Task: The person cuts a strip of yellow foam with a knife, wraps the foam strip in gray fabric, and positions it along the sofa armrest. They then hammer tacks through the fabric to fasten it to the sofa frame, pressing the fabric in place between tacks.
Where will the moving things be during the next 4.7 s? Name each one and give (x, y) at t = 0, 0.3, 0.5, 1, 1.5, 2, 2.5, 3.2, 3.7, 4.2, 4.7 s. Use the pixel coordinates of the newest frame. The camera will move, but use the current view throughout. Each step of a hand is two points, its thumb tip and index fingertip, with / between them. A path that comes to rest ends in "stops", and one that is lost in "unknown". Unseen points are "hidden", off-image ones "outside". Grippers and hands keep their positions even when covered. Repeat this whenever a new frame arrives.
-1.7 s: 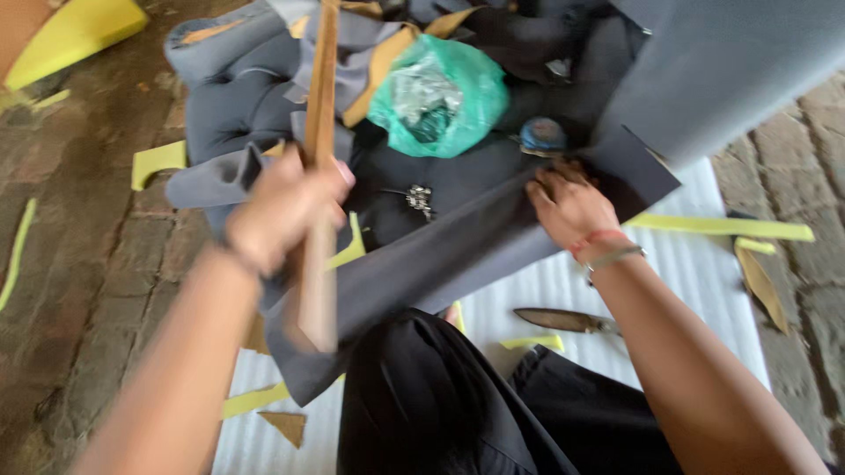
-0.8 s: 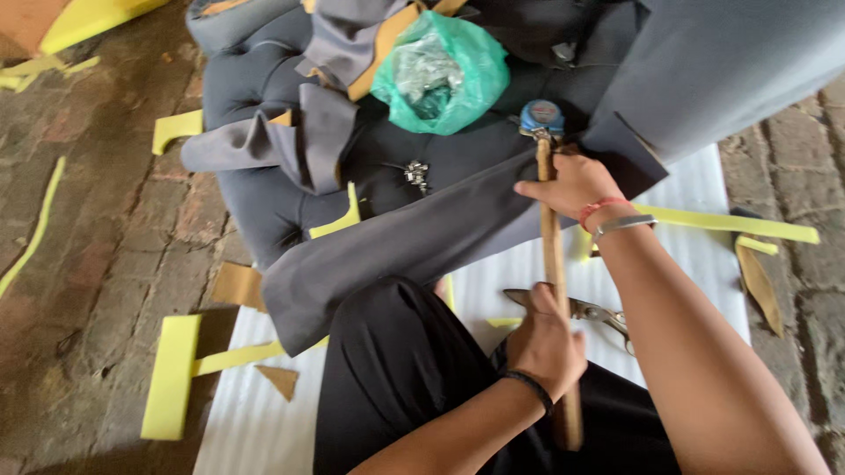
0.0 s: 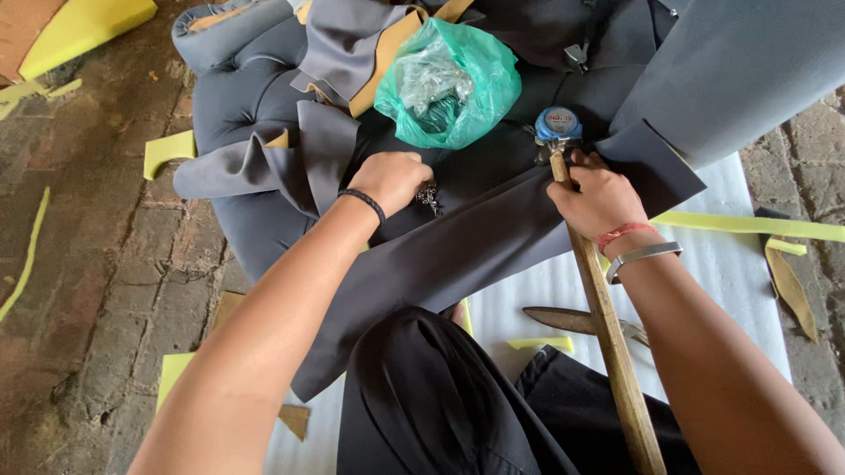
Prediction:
wooden-handled hammer: (597, 293) (602, 292) (601, 291) (597, 286) (595, 275) (592, 283) (604, 282) (595, 274) (602, 266) (592, 253) (691, 226)
long gray fabric strip: (482, 240) (481, 243) (481, 241) (479, 241) (452, 246) (492, 240) (480, 238) (446, 245) stops
small metal tack: hidden hidden (408, 172) (437, 165) (461, 156) (484, 147) (506, 138) (562, 155) hidden hidden hidden
left hand: (416, 181)/(422, 182) (412, 175)/(415, 171) (400, 171)/(402, 168) (426, 167)/(427, 160) (532, 168)/(536, 158) (527, 161)/(533, 156) (515, 143)/(514, 140) (557, 158)/(552, 150) (559, 163)/(561, 150) (555, 160)/(548, 144) (553, 160)/(539, 147)
right hand: (556, 184)/(567, 186) (561, 181)/(566, 178) (557, 179)/(563, 173) (559, 184)/(568, 183) (567, 170)/(572, 175) (559, 178)/(567, 180) (573, 173)/(565, 174) (577, 164)/(564, 170) (593, 152)/(574, 156) (591, 155)/(579, 157) (651, 185)/(656, 161)

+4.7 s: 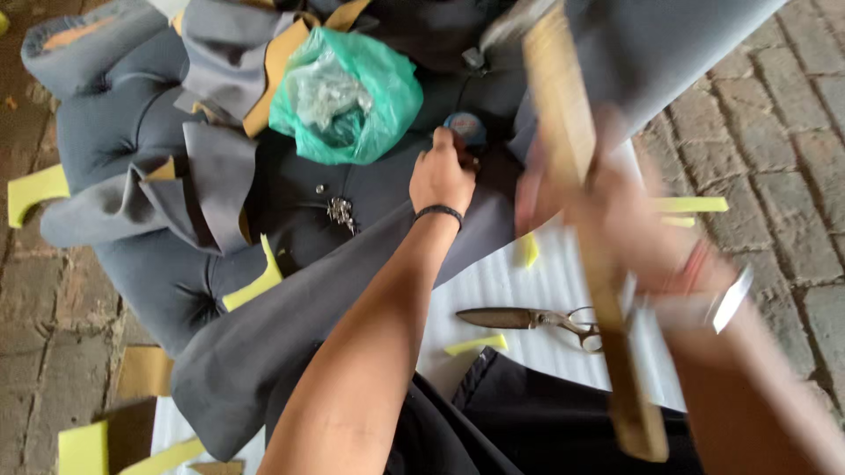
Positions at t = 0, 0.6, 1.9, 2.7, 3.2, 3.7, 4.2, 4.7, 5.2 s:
wooden-handled hammer: (589, 218) (553, 278) (563, 265) (563, 252) (573, 249) (564, 275) (630, 291) (602, 281) (572, 271)
long gray fabric strip: (376, 257) (385, 253) (378, 260) (378, 262) (375, 262) (377, 256) (374, 254) (371, 254) (400, 258)
left hand: (470, 159)/(456, 148) (472, 159)/(463, 150) (461, 159)/(460, 147) (458, 160)/(450, 143) (448, 163)/(444, 139) (445, 161)/(442, 139) (466, 153)/(462, 143) (471, 188)/(456, 150) (329, 273)/(319, 263)
right hand: (549, 183)/(553, 159) (539, 269)/(541, 274) (549, 252)/(558, 260) (551, 259)/(562, 268) (559, 244)/(565, 253) (540, 260)/(555, 272) (600, 300)/(622, 294) (504, 223)/(493, 215) (441, 217)/(425, 188)

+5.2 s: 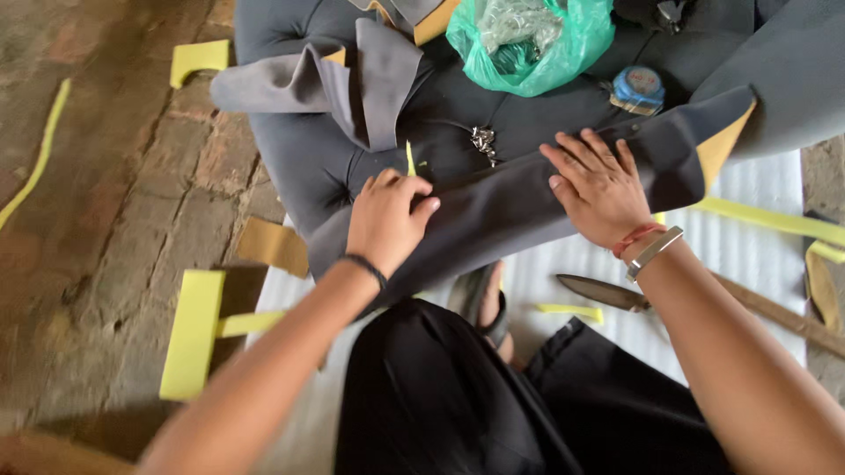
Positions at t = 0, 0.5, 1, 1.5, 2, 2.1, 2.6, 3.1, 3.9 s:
long gray fabric strip: (508, 208) (504, 215) (509, 216) (515, 222) (512, 218) (513, 218) (504, 212) (507, 210) (496, 224)
left hand: (438, 202)/(431, 190) (428, 205)/(418, 185) (410, 206)/(424, 198) (460, 227)/(438, 206) (458, 220)/(441, 209) (456, 220)/(441, 213) (439, 212)/(426, 202) (382, 251)/(319, 230) (379, 261)/(367, 259)
right hand: (560, 180)/(552, 147) (508, 243)/(506, 191) (526, 187)/(520, 173) (514, 207)/(515, 191) (509, 204)/(500, 182) (508, 203)/(499, 181) (492, 201)/(476, 169) (486, 209)/(465, 192) (475, 219)/(459, 193)

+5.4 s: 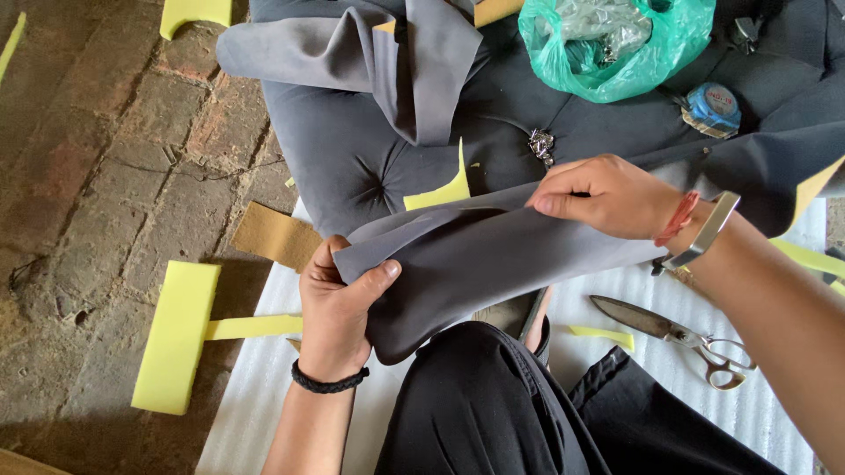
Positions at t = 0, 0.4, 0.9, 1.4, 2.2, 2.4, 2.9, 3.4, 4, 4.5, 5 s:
long gray fabric strip: (561, 237) (560, 237) (572, 231) (571, 215) (588, 213) (587, 206) (569, 198) (572, 200) (580, 208) (602, 204) (585, 211)
left hand: (391, 267)/(357, 275) (389, 269)/(362, 247) (515, 208)/(500, 208) (488, 206)/(470, 211) (488, 208)/(473, 211) (488, 201)/(469, 202) (480, 192)/(467, 191) (467, 186)/(462, 181) (475, 192)/(461, 192) (480, 199)/(467, 196) (489, 202)/(479, 200)
right hand: (539, 207)/(535, 206) (529, 227)/(530, 212) (520, 221)/(517, 203) (636, 194)/(660, 149) (505, 248)/(509, 197) (504, 241)/(507, 192) (540, 253)/(524, 229) (525, 216)/(508, 203) (529, 275)/(507, 233) (499, 244)/(508, 193) (544, 159)/(552, 154)

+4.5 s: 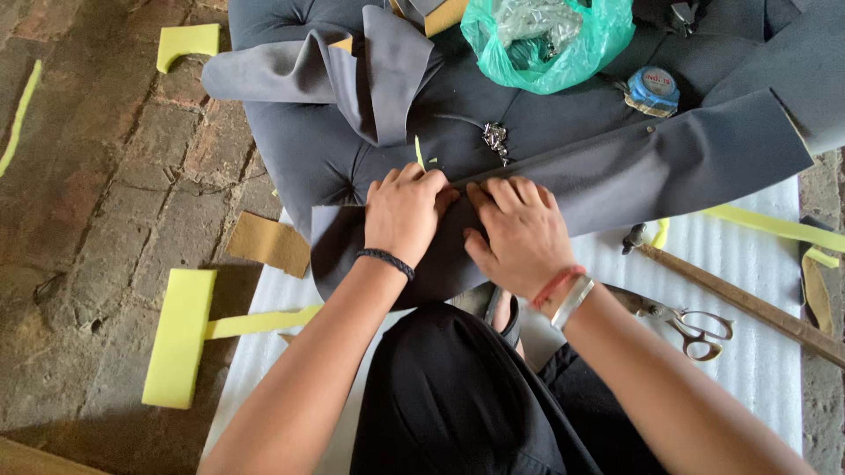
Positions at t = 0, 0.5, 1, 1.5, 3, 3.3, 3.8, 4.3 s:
long gray fabric strip: (561, 187) (548, 196) (548, 202) (558, 206) (550, 201) (542, 197) (537, 198) (525, 191)
small metal tack: hidden (510, 154) (488, 175) (475, 183) (465, 182) (461, 181) (462, 183) (446, 182)
left hand: (452, 193)/(440, 191) (459, 195)/(450, 194) (466, 195)/(455, 191) (467, 193)/(458, 187) (468, 189)/(461, 178) (470, 185)/(465, 175) (456, 184)/(460, 177) (441, 186)/(440, 179)
right hand: (468, 232)/(473, 183) (513, 152)/(520, 147) (497, 158)/(497, 160) (487, 182)/(487, 189) (472, 181)/(483, 188) (463, 182)/(493, 176) (502, 196)/(520, 190) (682, 284)/(696, 274)

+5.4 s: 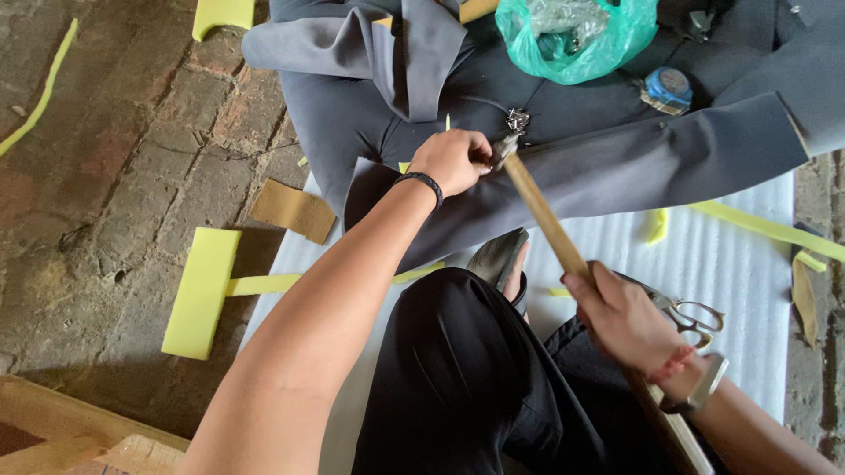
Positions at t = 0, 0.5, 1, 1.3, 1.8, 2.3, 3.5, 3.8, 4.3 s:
wooden-handled hammer: (588, 284) (594, 281) (592, 282) (590, 276) (588, 271) (582, 278) (596, 267) (625, 267) (670, 280)
left hand: (483, 167)/(483, 163) (483, 169)/(484, 162) (484, 169)/(488, 159) (486, 171)/(491, 161) (479, 167)/(484, 158) (472, 168)/(475, 156) (461, 170)/(464, 156) (462, 164)/(464, 150) (463, 229)/(490, 208)
right hand: (571, 281)/(581, 292) (569, 274)/(588, 301) (570, 277)/(588, 305) (578, 273)/(589, 297) (580, 279)/(584, 297) (572, 285)/(573, 307) (580, 271)/(575, 286) (599, 289)/(616, 293) (628, 295)/(635, 270)

